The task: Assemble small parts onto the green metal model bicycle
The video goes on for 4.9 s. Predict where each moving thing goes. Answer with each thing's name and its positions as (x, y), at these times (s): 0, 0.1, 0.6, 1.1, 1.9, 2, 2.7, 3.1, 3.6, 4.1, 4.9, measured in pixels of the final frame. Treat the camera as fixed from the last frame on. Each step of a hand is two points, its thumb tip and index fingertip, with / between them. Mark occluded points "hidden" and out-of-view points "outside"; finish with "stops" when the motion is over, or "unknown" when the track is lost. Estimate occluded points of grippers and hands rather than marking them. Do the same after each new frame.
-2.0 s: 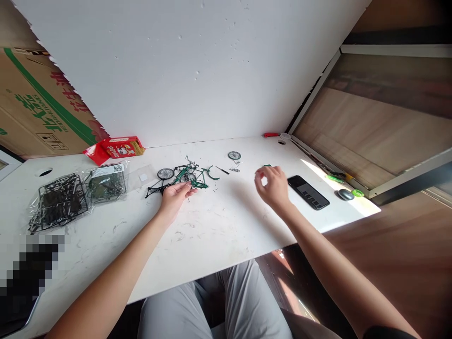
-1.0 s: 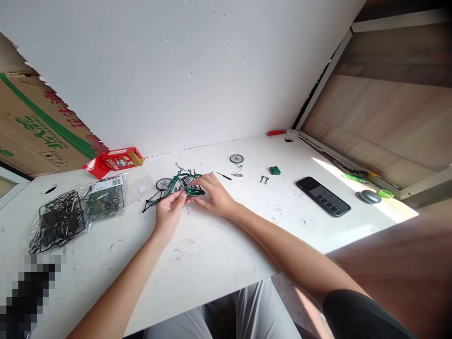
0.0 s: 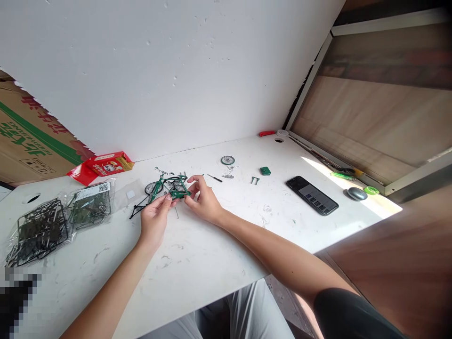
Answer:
right hand: (187, 198)/(188, 183) (187, 199)/(188, 183) (188, 200)/(184, 185) (183, 194)/(187, 200) (183, 196)/(187, 201) (182, 196)/(187, 201) (184, 198)/(186, 202) (185, 194)/(187, 200) (183, 204)/(187, 187) (183, 200)/(181, 196) (180, 197)/(184, 202)

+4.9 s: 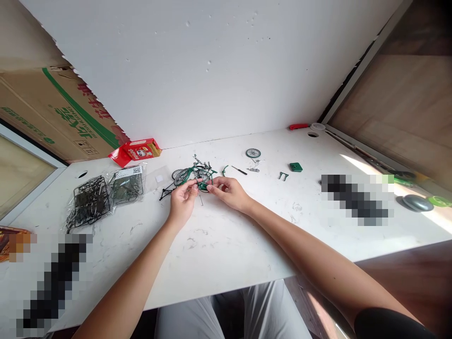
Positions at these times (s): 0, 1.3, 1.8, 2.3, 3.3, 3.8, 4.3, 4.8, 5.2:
green metal model bicycle frame: (198, 176) (200, 176) (199, 177) (193, 176) (201, 185) (205, 195) (204, 190) stops
small black-handled screwdriver: (239, 170) (239, 170) (239, 170) (240, 170) (240, 170) (232, 169) (215, 177) (213, 180) (211, 182)
left hand: (198, 184)/(200, 180) (195, 180)/(201, 178) (203, 184)/(204, 180) (194, 180)/(197, 178) (205, 191)/(209, 187) (211, 197)/(211, 190) (198, 194)/(210, 182) (200, 185)/(209, 181) (199, 185)/(209, 178)
right hand: (207, 185)/(210, 191) (207, 192)/(208, 184) (222, 168)/(214, 186) (232, 167)/(229, 169) (245, 169)/(243, 172) (230, 164)/(226, 166) (220, 172)/(218, 173) (217, 174)/(215, 172) (215, 176)/(214, 175)

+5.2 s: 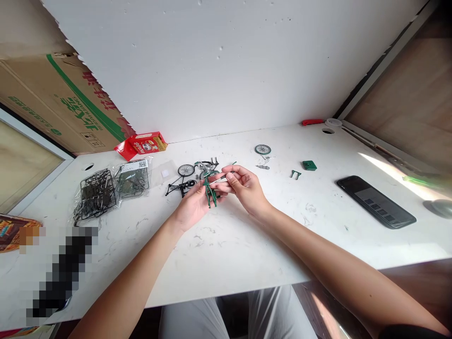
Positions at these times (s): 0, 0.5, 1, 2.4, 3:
left hand: (208, 182)/(218, 175) (208, 183)/(218, 176) (204, 180)/(213, 177) (207, 183)/(216, 183) (206, 183)/(216, 185)

